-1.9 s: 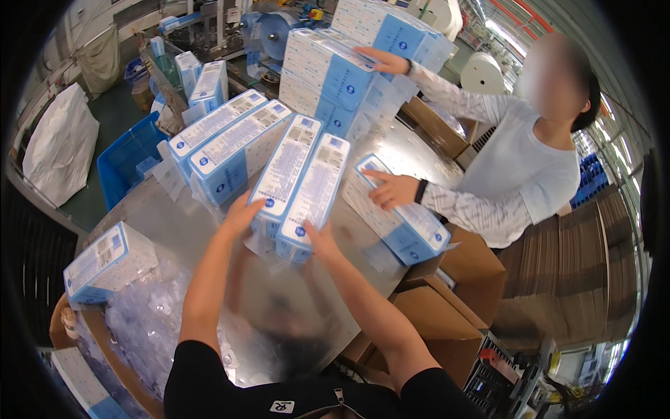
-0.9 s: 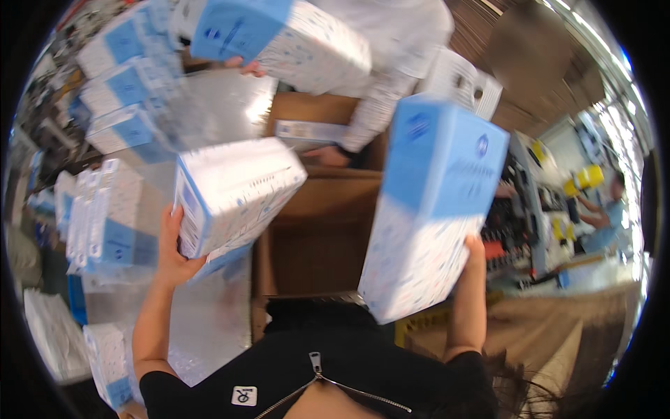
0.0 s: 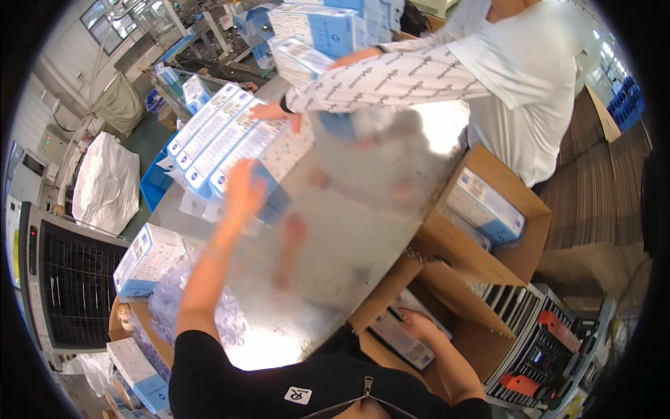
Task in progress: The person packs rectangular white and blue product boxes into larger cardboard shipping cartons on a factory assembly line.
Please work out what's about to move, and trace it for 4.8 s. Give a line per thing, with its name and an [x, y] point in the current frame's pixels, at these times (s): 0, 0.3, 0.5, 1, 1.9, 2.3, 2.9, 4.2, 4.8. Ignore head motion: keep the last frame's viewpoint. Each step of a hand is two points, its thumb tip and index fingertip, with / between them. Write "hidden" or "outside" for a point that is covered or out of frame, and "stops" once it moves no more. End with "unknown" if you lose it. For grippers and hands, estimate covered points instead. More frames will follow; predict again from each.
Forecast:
white and blue product box: [217, 139] [224, 127] [227, 124] [264, 200] [314, 263] [303, 268] [429, 361] hidden hidden
white and blue product box: [239, 155] [239, 155] [239, 155] [284, 227] [329, 296] [331, 293] [521, 374] [419, 342] [419, 342]
white and blue product box: [201, 120] [201, 120] [201, 120] [201, 120] [201, 120] [201, 120] [201, 120] [347, 263] [326, 216]
left hand: [264, 190]/[257, 173] [215, 139]/[201, 130] [221, 131]/[208, 128] [248, 214]/[259, 202] [271, 267]/[242, 242] [263, 273]/[233, 249] [411, 367]/[449, 364] [325, 266]/[330, 240] [205, 267]/[204, 254]
right hand: [403, 328]/[401, 310] [342, 304]/[334, 287] [294, 285]/[287, 269] [287, 277]/[276, 269] [318, 308]/[289, 305] [324, 305]/[292, 300] [522, 394]/[523, 373] [368, 284]/[359, 237] [336, 282]/[324, 253]

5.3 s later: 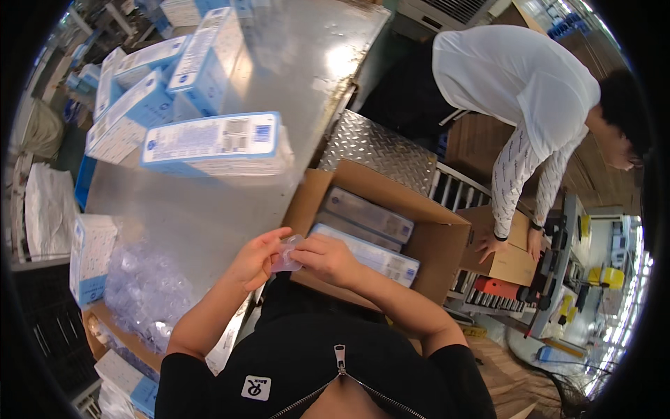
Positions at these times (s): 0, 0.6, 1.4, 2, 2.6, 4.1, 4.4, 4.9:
white and blue product box: [366, 257] [366, 257] [374, 246] [371, 241] [371, 246] [356, 272] stops
white and blue product box: [215, 145] [215, 145] [215, 145] [215, 145] [215, 145] [265, 231] [242, 230] [480, 260]
white and blue product box: hidden hidden hidden hidden hidden [167, 172] [198, 193] [322, 199]
small clear plastic bag: [286, 255] [349, 253] hidden hidden hidden hidden hidden hidden
left hand: [277, 239]/[289, 231] [321, 260]/[331, 244] [327, 255]/[357, 229] [331, 247]/[358, 221] [328, 257]/[356, 233] [166, 192]/[184, 173] [182, 215]/[169, 165] [255, 224]/[254, 185]
right hand: [303, 266]/[291, 256] [369, 251]/[363, 244] [375, 263]/[377, 266] [361, 289]/[360, 289] [355, 287]/[357, 283] [273, 219]/[245, 209] [257, 229]/[232, 220] [495, 297]/[482, 275]

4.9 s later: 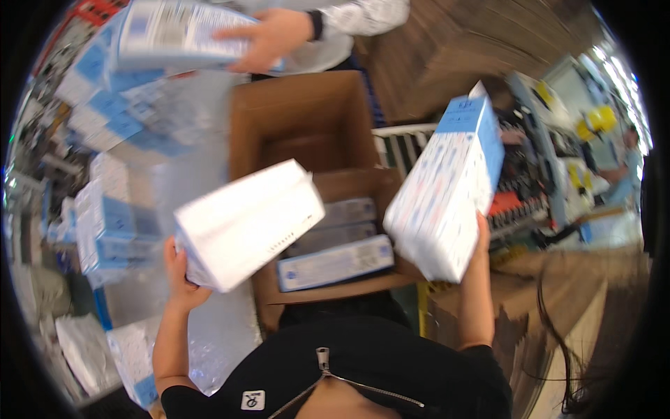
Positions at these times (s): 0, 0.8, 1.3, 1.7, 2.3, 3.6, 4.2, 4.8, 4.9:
white and blue product box: [445, 189] [336, 205] [351, 199] hidden hidden hidden hidden hidden hidden
white and blue product box: [250, 224] [337, 239] [354, 231] hidden hidden hidden hidden hidden hidden
brown cardboard shipping carton: [337, 241] [337, 241] [363, 229] [378, 218] [428, 183] [549, 198] hidden hidden hidden
brown cardboard shipping carton: hidden hidden hidden hidden [584, 327] [570, 380] [465, 167] [424, 212] [389, 199]
left hand: [215, 270]/[187, 241] [303, 255]/[308, 234] [271, 246]/[277, 241] [368, 198]/[377, 177] [353, 211]/[337, 203] [415, 276]/[415, 279] [268, 172]/[268, 147] [276, 218]/[278, 198] [267, 226]/[267, 199]
right hand: [479, 212]/[455, 200] [346, 234]/[341, 201] [401, 226]/[409, 207] [412, 231]/[440, 198] [430, 173]/[436, 169] [525, 365]/[532, 358] [410, 260]/[431, 236] [416, 246]/[429, 234] [419, 254]/[427, 235]

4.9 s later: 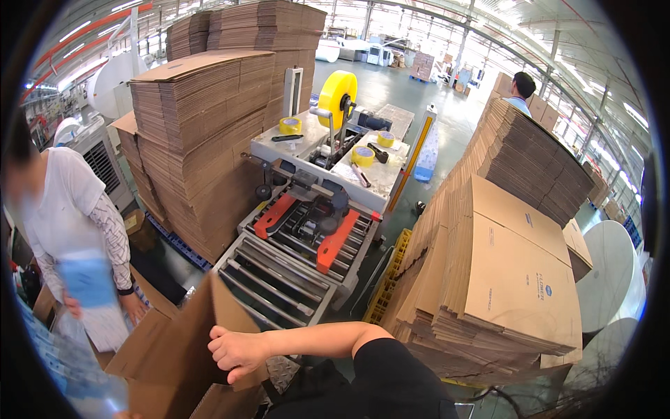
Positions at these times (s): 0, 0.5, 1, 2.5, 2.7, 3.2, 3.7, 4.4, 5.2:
brown cardboard shipping carton: [188, 361] [184, 406] [239, 357] [212, 382] stops
white and blue product box: hidden hidden hidden outside outside outside [260, 299] [236, 382] hidden
white and blue product box: hidden hidden hidden hidden hidden hidden [153, 397] [249, 404] [249, 404]
left hand: [163, 414]/[151, 397] outside [211, 412]/[214, 411] unknown
right hand: [231, 384]/[240, 362] [197, 416]/[178, 410] [269, 313]/[260, 296] outside/[141, 401] outside outside [292, 286]/[275, 284] [250, 383]/[226, 382] outside

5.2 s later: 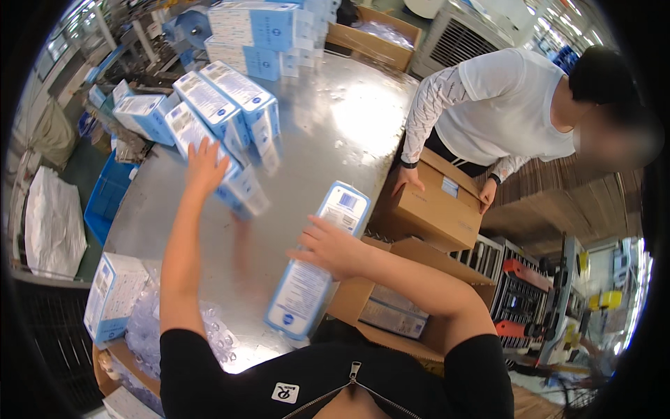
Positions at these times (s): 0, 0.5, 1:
white and blue product box: [318, 259] [309, 276] [508, 329]
white and blue product box: [206, 153] [271, 243] [443, 284]
left hand: [225, 161]/[214, 144] [275, 240]/[275, 206] [379, 304]/[399, 264]
right hand: [329, 267]/[289, 253] [326, 292]/[301, 276] [499, 337]/[497, 321]

